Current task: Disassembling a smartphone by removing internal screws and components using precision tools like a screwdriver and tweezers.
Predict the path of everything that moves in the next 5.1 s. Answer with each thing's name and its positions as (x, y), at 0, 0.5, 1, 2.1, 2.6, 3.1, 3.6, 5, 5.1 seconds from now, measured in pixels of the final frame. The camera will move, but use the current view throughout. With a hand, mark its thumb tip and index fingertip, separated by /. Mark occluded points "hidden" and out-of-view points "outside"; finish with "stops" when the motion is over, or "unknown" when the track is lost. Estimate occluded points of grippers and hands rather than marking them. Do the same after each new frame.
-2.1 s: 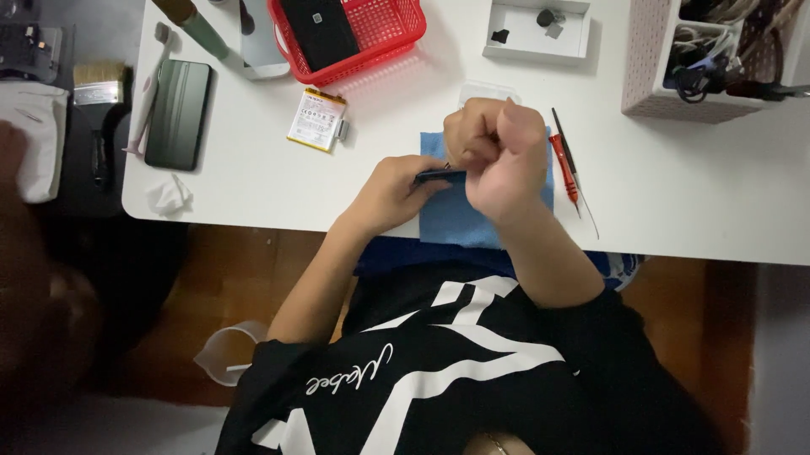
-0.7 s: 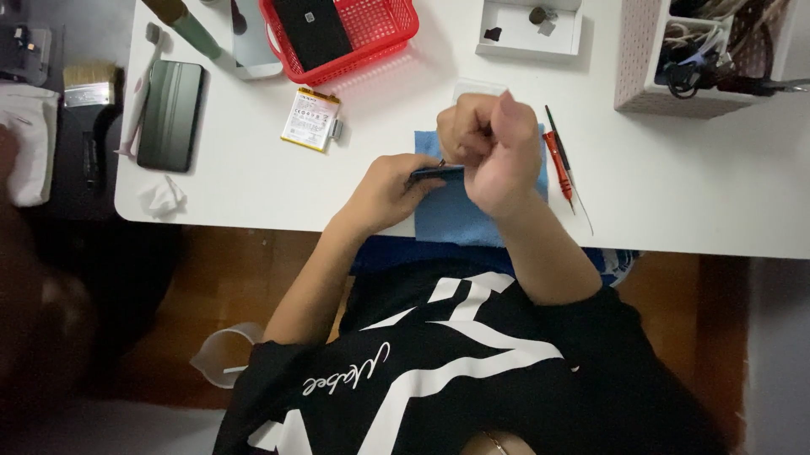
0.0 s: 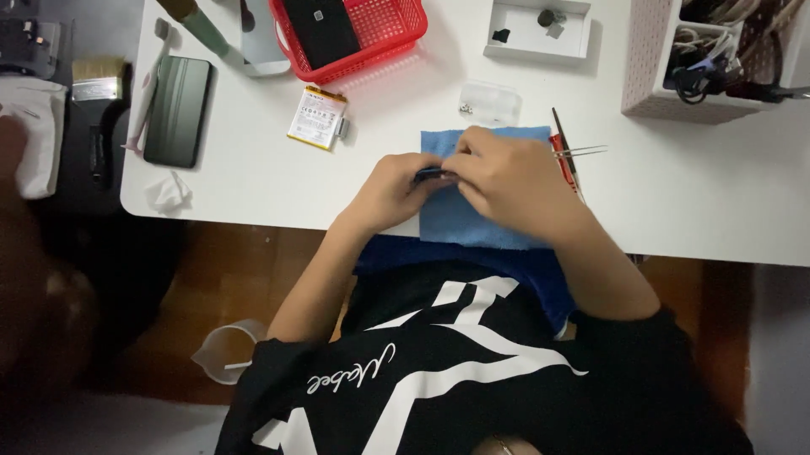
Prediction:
blue smartphone: (438, 174) (483, 170) (498, 170) (480, 175) stops
metal tweezers: (564, 153) (549, 159) (528, 159) (656, 50) hidden hidden hidden (597, 92) (597, 92)
small black SIM tray: hidden hidden hidden (515, 25) (520, 33) (525, 40) stops
right hand: (458, 175)/(461, 173) (446, 168)/(459, 183) (433, 177)/(460, 186) (539, 28)/(531, 26) (510, 21)/(534, 11) (608, 75)/(630, 13) (599, 78)/(603, 57) (515, 168)/(527, 170) (516, 168)/(528, 169)

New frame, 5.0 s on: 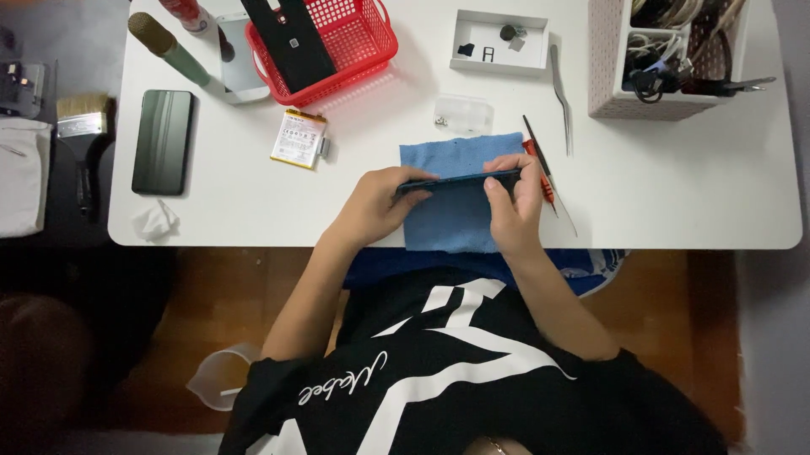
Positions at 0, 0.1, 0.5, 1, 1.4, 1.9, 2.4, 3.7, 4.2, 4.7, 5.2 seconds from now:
blue smartphone: (459, 181) (459, 180) (459, 181) (459, 180) (459, 179) (459, 183) (460, 189) (464, 199) (461, 196) (453, 191) (452, 191)
left hand: (427, 189)/(433, 177) (427, 189)/(433, 176) (428, 190)/(433, 177) (426, 191)/(434, 179) (426, 189)/(433, 178) (426, 192)/(433, 179) (422, 198)/(436, 181) (445, 235)/(446, 206) (434, 228)/(427, 203) (423, 209)/(413, 192) (394, 208)/(406, 191)
right hand: (489, 174)/(501, 176) (490, 175)/(502, 174) (498, 171)/(504, 174) (508, 176)/(497, 176) (513, 173)/(493, 175) (519, 176)/(497, 176) (518, 192)/(499, 176) (510, 203)/(518, 155) (507, 196)/(505, 160) (498, 185)/(499, 160) (497, 177)/(495, 167)

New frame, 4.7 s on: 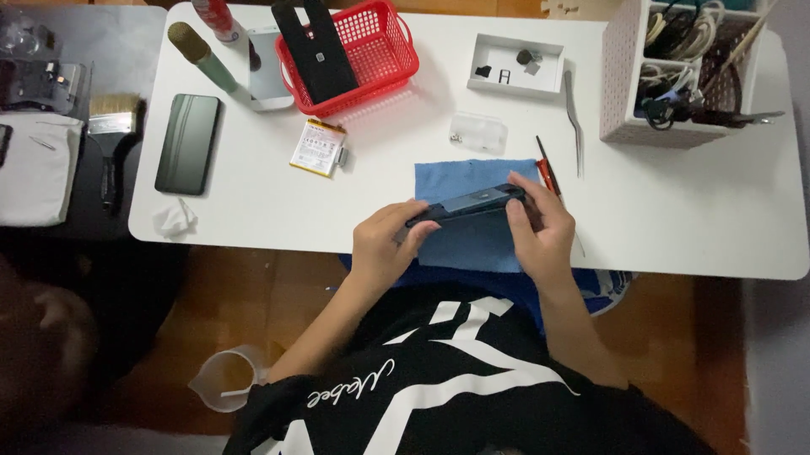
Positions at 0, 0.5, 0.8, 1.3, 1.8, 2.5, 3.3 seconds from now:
left hand: (436, 221)/(427, 204) (408, 218)/(420, 202) (406, 202)/(421, 188) (423, 198)/(435, 176) (418, 199)/(429, 182) (432, 205)/(422, 194) (463, 207)/(436, 191)
right hand: (511, 201)/(512, 178) (510, 193)/(508, 184) (522, 194)/(515, 196) (539, 195)/(526, 200) (537, 210)/(523, 205) (526, 220)/(514, 210) (521, 214)/(491, 188)

